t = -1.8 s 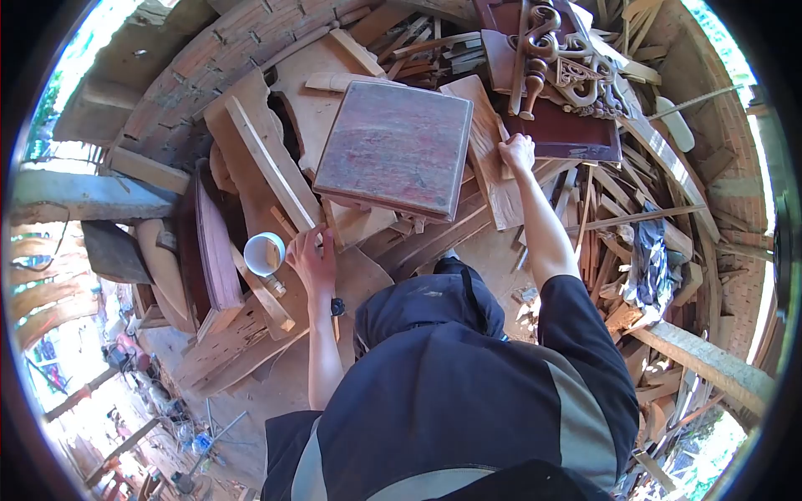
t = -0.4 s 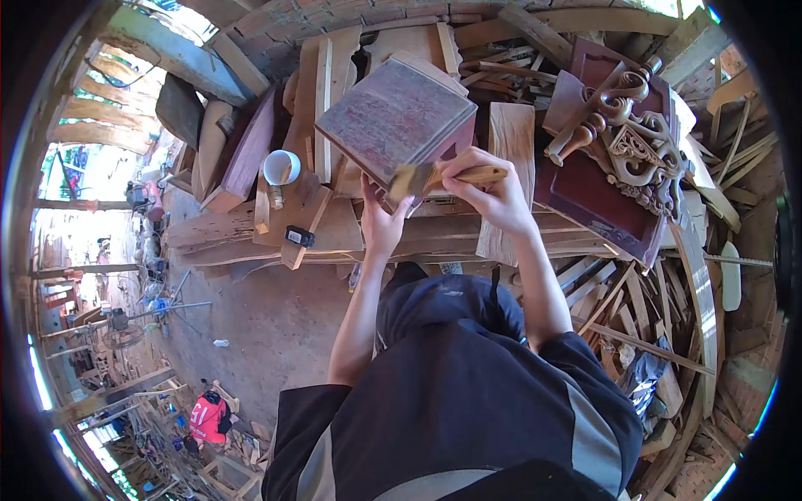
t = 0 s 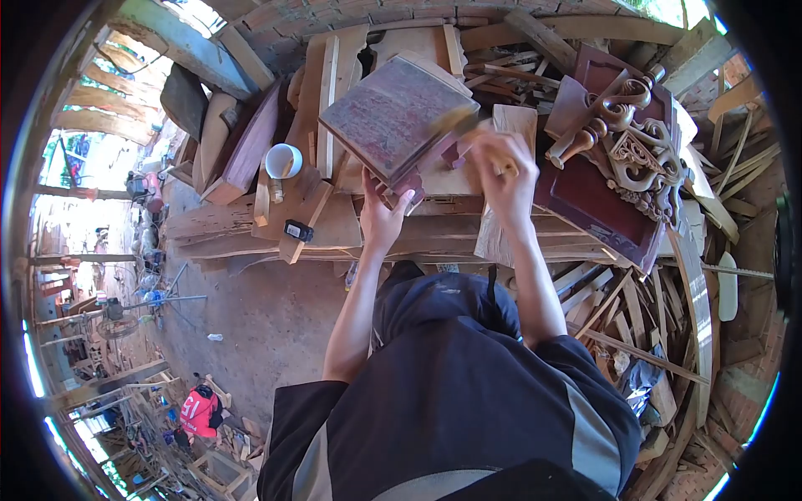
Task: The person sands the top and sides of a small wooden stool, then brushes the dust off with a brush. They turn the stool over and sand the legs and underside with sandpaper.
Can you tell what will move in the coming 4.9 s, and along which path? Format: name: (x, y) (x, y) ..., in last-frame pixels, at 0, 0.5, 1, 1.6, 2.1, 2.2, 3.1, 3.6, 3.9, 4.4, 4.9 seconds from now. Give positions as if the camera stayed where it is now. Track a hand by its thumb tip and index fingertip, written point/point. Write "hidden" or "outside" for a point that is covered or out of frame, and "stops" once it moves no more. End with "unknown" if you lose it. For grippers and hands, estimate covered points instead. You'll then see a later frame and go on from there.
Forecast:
small reddish wooden stool: (401, 125) (401, 122) (400, 123) (400, 122) (399, 120) (396, 121) (372, 123) stops
wooden-handled paintbrush: (476, 135) (432, 183) (461, 143) (486, 131) (470, 141) (466, 143) (455, 105) (459, 116) (459, 112) (455, 91) (446, 57)
left hand: (410, 192)/(365, 165) (407, 194)/(364, 167) (411, 192)/(368, 166) (425, 180)/(363, 163) (419, 173)/(360, 163) (406, 173)/(351, 162) (358, 172)/(337, 157) (356, 173)/(332, 153) stops
right hand: (480, 148)/(481, 140) (452, 176)/(452, 167) (471, 151)/(471, 142) (487, 150)/(487, 139) (481, 152)/(483, 142) (475, 150)/(476, 141) (463, 102)/(461, 99) (469, 104)/(464, 103) (468, 98)/(463, 98) (471, 81)/(467, 79) (454, 55)/(451, 55)

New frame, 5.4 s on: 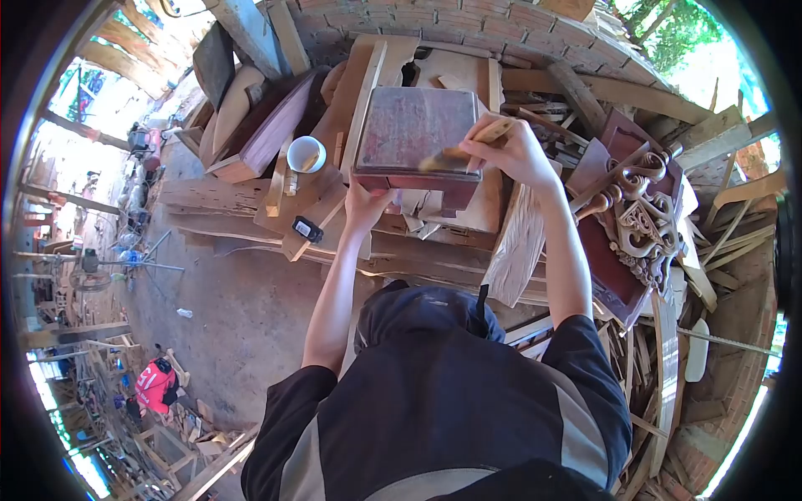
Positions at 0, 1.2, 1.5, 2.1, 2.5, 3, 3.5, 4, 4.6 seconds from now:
small reddish wooden stool: (417, 143) (423, 142) (423, 142) (423, 142) (423, 142) (426, 143) (446, 146) (462, 143) (471, 151)
wooden-handled paintbrush: (466, 149) (457, 134) (465, 127) (377, 162) (420, 102) (403, 109) (439, 74) (437, 61) (464, 74)
left hand: (393, 186)/(368, 165) (340, 192)/(339, 204) (321, 181)/(326, 176) (339, 184)/(337, 188) (355, 159)/(358, 160) (367, 154)/(385, 156) (389, 142)/(424, 150) (423, 130)/(442, 159) (444, 127)/(456, 159)
right hand: (471, 140)/(472, 142) (455, 145)/(456, 143) (457, 142)/(458, 135) (408, 155)/(397, 151) (419, 124)/(412, 120) (409, 118)/(401, 114) (425, 82)/(432, 81) (428, 27)/(442, 50) (469, 36)/(475, 65)

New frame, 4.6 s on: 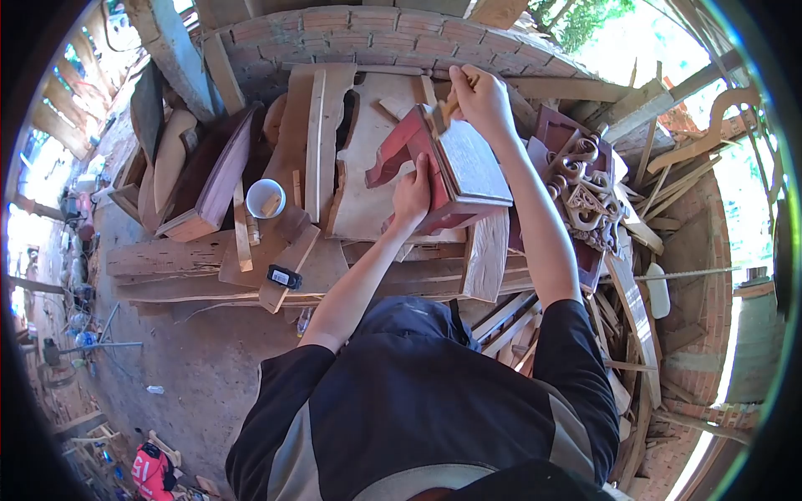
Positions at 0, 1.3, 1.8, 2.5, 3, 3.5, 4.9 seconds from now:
small reddish wooden stool: (446, 173) (453, 170) (449, 169) (444, 168) (443, 166) (445, 165) (412, 244)
wooden-handled paintbrush: (450, 106) (481, 165) (469, 138) (454, 82) (451, 110) (495, 77) (421, 145)
left hand: (421, 154)/(427, 182) (434, 153)/(435, 178) (435, 152)/(432, 179) (430, 154)/(431, 179) (430, 153)/(432, 178) (417, 158)/(421, 180) (386, 254)/(360, 206)
right hand: (456, 71)/(457, 97) (468, 101)/(478, 129) (456, 78)/(468, 102) (458, 52)/(460, 72) (442, 50)/(449, 72) (479, 57)/(488, 69) (422, 123)/(437, 123)

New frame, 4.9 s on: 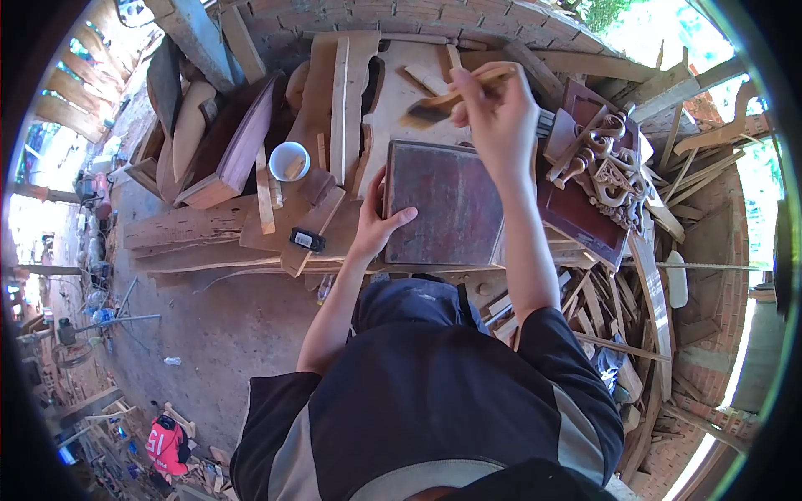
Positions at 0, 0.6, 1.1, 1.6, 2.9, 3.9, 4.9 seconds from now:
small reddish wooden stool: (442, 203) (441, 225) (445, 219) (446, 216) (434, 189) (439, 131) (439, 130)
wooden-handled paintbrush: (456, 98) (477, 130) (514, 138) (548, 170) (467, 139) (518, 267) (478, 207)
left hand: (415, 212)/(388, 165) (414, 229)/(386, 183) (413, 217)/(386, 175) (414, 214)/(390, 174) (386, 160)/(391, 147) (400, 89)/(409, 100) (401, 156)/(394, 143)
right hand: (458, 75)/(472, 77) (472, 126)/(483, 122) (526, 121)/(534, 126) (555, 126)/(568, 133) (473, 148)/(477, 141) (516, 253)/(524, 254) (483, 223)/(484, 214)

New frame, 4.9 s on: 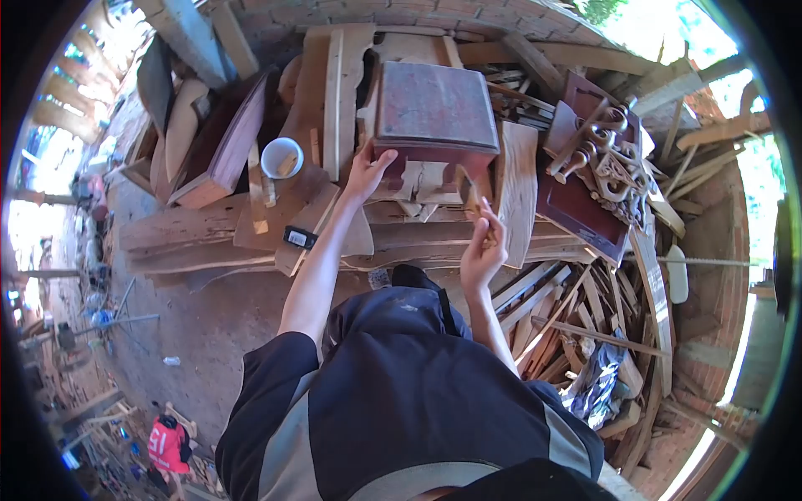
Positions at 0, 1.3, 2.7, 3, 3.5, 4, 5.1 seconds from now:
small reddish wooden stool: (435, 123) (426, 95) (426, 100) (421, 96) (421, 97) (421, 99) (447, 119)
wooden-handled paintbrush: (476, 203) (401, 111) (457, 137) (485, 73) (492, 137) (498, 127) hidden
left hand: (396, 151)/(388, 137) (365, 108)/(385, 101) (366, 101)/(388, 95) (367, 105)/(391, 99) (361, 101)/(386, 99) (358, 103)/(383, 100) (394, 121)/(388, 122)
right hand: (482, 220)/(483, 210) (418, 110)/(413, 109) (452, 132)/(458, 140) (485, 83)/(487, 79) (489, 130)/(492, 137) (499, 124)/(499, 129) (501, 140)/(491, 144)

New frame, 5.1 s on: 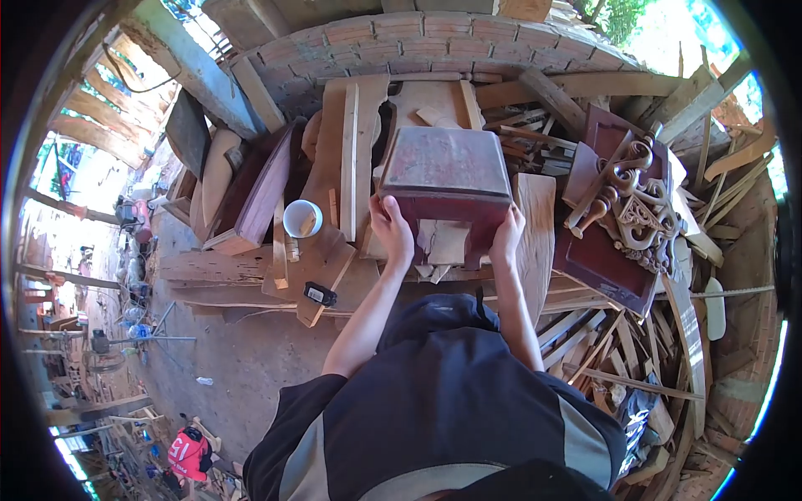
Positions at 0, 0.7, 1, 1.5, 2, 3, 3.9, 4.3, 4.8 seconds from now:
small reddish wooden stool: (446, 185) (434, 183) (417, 178) (403, 172) (402, 172) (421, 184) stops
wooden-handled paintbrush: hidden (439, 233) (414, 214) (436, 171) (439, 141) (388, 214) (411, 236) (424, 232) (470, 187)
left hand: (389, 194)/(388, 191) (343, 188)/(365, 167) (391, 206)/(360, 188) (378, 193)/(353, 175) (382, 203)/(375, 190) (362, 216)/(385, 206) (366, 208)/(387, 200) (380, 217)/(386, 204) (381, 215)/(390, 206)
right hand: (506, 201)/(495, 206) (430, 217)/(428, 217) (405, 208)/(406, 208) (447, 156)/(436, 169) (436, 140)/(440, 139) (393, 228)/(404, 226) (408, 243)/(419, 248) (414, 227)/(427, 234) (474, 189)/(483, 203)

